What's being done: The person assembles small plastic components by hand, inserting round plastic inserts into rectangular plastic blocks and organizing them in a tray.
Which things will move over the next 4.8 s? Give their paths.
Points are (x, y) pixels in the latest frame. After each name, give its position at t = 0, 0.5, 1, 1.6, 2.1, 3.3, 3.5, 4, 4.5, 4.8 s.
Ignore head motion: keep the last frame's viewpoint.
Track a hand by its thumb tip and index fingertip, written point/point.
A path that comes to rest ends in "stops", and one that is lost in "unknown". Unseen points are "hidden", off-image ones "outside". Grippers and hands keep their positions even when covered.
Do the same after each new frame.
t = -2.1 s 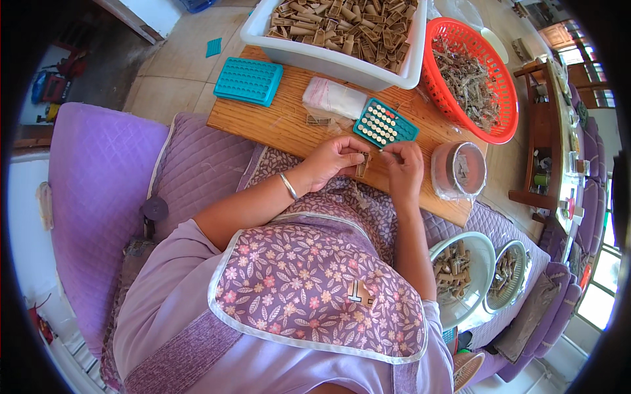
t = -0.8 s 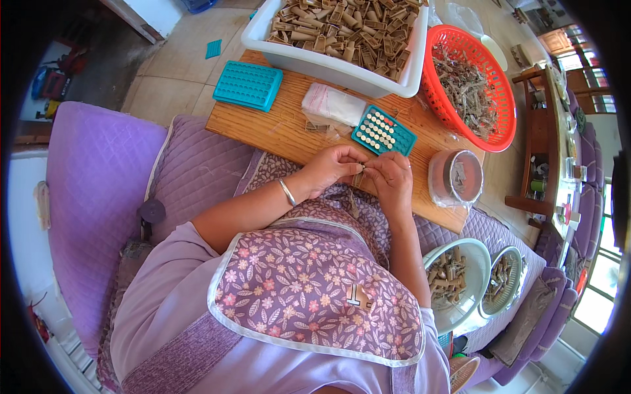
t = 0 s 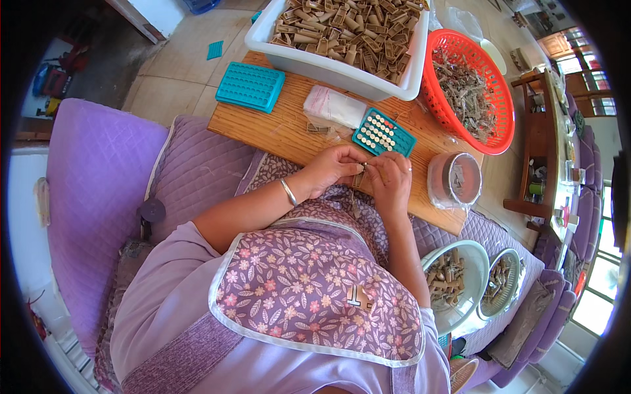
brown plastic half shell: (358, 178) (357, 184) (354, 177) (352, 177) (352, 177) (368, 162) (367, 163) (367, 169) (374, 180) (370, 172)
brown plastic half shell: hidden hidden hidden hidden hidden (369, 167) (368, 167) (369, 171) (375, 181) (370, 173)
thin LED wire string: (356, 207) hidden hidden (345, 197) (347, 196) hidden hidden hidden hidden hidden
left hand: (362, 166)/(365, 161) (361, 174)/(366, 169) (358, 166)/(362, 162) (355, 163)/(361, 161) (354, 164)/(361, 162) (363, 163)/(365, 148) (366, 166)/(367, 150) (368, 176)/(369, 157) (370, 190)/(374, 174) (364, 173)/(369, 160)
right hand: (373, 167)/(377, 163) (371, 173)/(374, 169) (397, 108)/(405, 104) (405, 7)/outside (378, 1)/outside (369, 175)/(376, 167) (367, 177)/(373, 168) (369, 182)/(375, 171) (375, 190)/(381, 176) (384, 198)/(400, 179)

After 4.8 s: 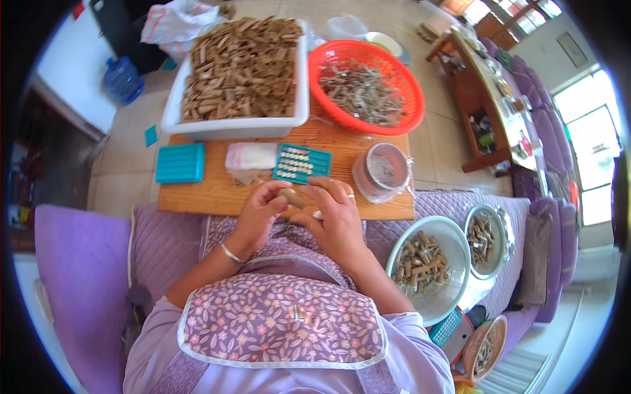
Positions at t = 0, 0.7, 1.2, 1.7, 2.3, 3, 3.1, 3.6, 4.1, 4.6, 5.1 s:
brown plastic half shell: (293, 199) (299, 212) (300, 214) (302, 215) (300, 215) (299, 216) (302, 216) (299, 217) (304, 216) (420, 240) hidden
brown plastic half shell: (294, 200) (300, 212) (300, 216) (302, 217) (301, 216) (299, 218) (303, 218) (300, 219) (305, 218) (420, 240) hidden
left hand: (288, 202)/(289, 189) (288, 203)/(301, 191) (290, 203)/(299, 192) (294, 207)/(300, 196) (292, 204)/(299, 195) (293, 208)/(298, 198) (293, 206)/(298, 198) (292, 207)/(298, 200) (299, 208)/(301, 200) (270, 100)/(273, 97) (260, 87)/(262, 87)
right hand: (301, 215)/(307, 193) (330, 210)/(331, 205) (317, 205)/(319, 202) (318, 203)/(315, 194) (311, 204)/(311, 200) (309, 209)/(305, 201) (308, 209)/(305, 198) (308, 208)/(309, 205) (311, 210)/(312, 201) (423, 245)/(426, 240) (439, 214)/(446, 206)

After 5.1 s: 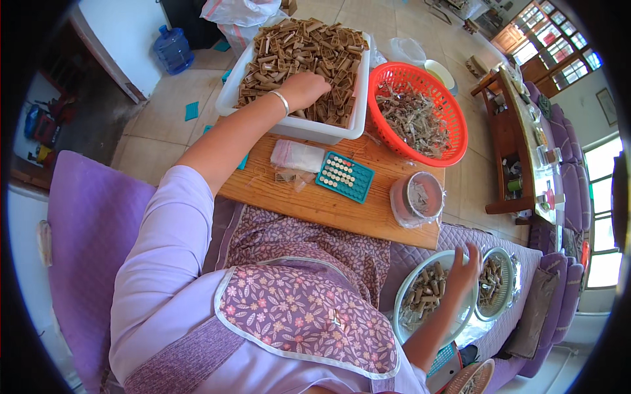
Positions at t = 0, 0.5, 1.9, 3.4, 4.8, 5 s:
left hand: (319, 91)/(321, 93) (313, 92)/(312, 93) (325, 200)/(334, 194) (327, 217)/(328, 205) (324, 202)/(328, 194) (325, 200)/(332, 193)
right hand: (459, 251)/(468, 245) (400, 113)/(405, 109) (335, 207)/(336, 203) (335, 221)/(334, 213) (356, 189)/(356, 185) (360, 180)/(361, 177)

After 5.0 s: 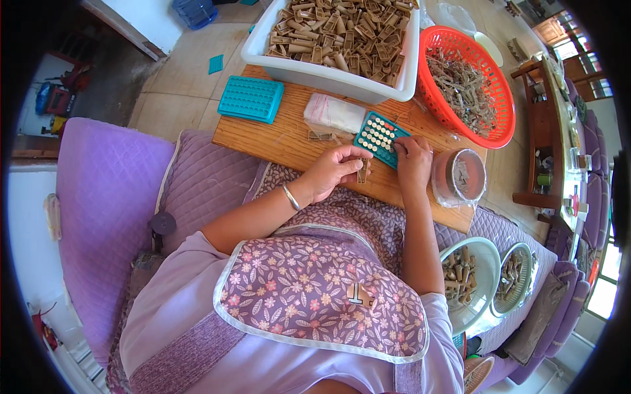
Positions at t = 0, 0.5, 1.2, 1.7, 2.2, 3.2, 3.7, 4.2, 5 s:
brown plastic half shell: (363, 171) (361, 176) (361, 175) (360, 178) (361, 175) (360, 178) (359, 169) (356, 162) (351, 164)
left hand: (361, 163)/(369, 157) (364, 165)/(370, 160) (363, 165)/(368, 160) (364, 166)/(369, 161) (363, 164)/(368, 161) (362, 167)/(367, 163) (359, 157)/(364, 154) (352, 151)/(360, 146) (348, 152)/(354, 148)
right hand: (399, 145)/(401, 142) (373, 170)/(374, 166) (393, 155)/(396, 152) (372, 170)/(373, 167) (392, 149)/(394, 146) (369, 162)/(375, 154) (388, 166)/(392, 164) (381, 223)/(375, 215) (395, 161)/(396, 156)

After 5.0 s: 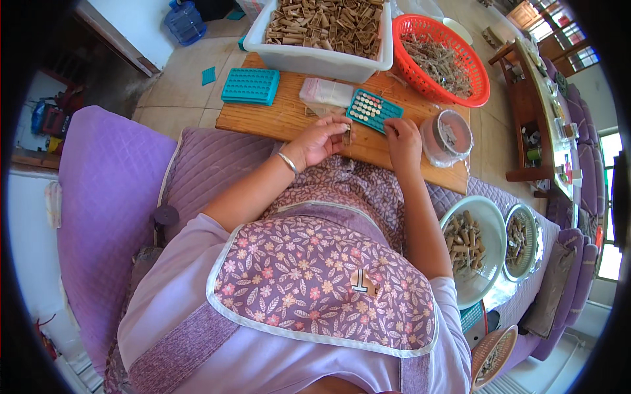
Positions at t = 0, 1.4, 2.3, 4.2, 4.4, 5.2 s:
brown plastic half shell: (347, 136) (358, 150) (342, 146) (339, 137) (340, 134) (363, 111)
thin LED wire string: (348, 164) hidden (345, 171) hidden hidden (368, 135)
left hand: (343, 125)/(348, 122) (359, 138)/(362, 135) (339, 136)/(343, 131) (340, 128)/(343, 124) (341, 125)/(344, 121) (359, 100)/(361, 95)
right hand: (387, 130)/(387, 126) (365, 138)/(368, 132) (352, 179)/(347, 176) (341, 73)/(343, 65) (303, 20)/(301, 14) (374, 105)/(379, 97)

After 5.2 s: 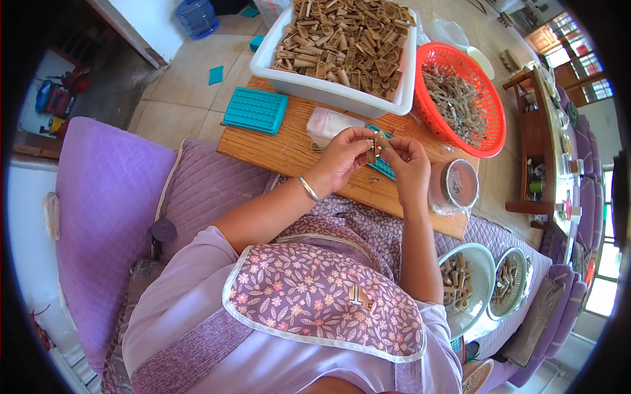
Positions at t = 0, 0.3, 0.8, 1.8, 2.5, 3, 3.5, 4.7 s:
brown plastic half shell: (372, 154) (378, 155) (380, 151) (382, 194) (380, 192) (383, 197) (383, 201) (381, 204)
brown plastic half shell: (383, 144) (385, 150) (381, 153) (383, 195) (380, 194) (383, 199) (383, 203) (381, 206)
left hand: (370, 141)/(373, 135) (375, 145)/(376, 138) (375, 147)/(376, 136) (379, 198)/(384, 186) (377, 182)/(385, 176) (381, 188)/(389, 180) (382, 191)/(388, 183) (381, 193)/(387, 187)
right hand: (385, 150)/(391, 141) (387, 157)/(393, 151) (381, 162)/(385, 152) (380, 205)/(390, 193) (458, 182)/(453, 173) (454, 192)/(456, 186) (399, 200)/(403, 198) (400, 201)/(403, 197)

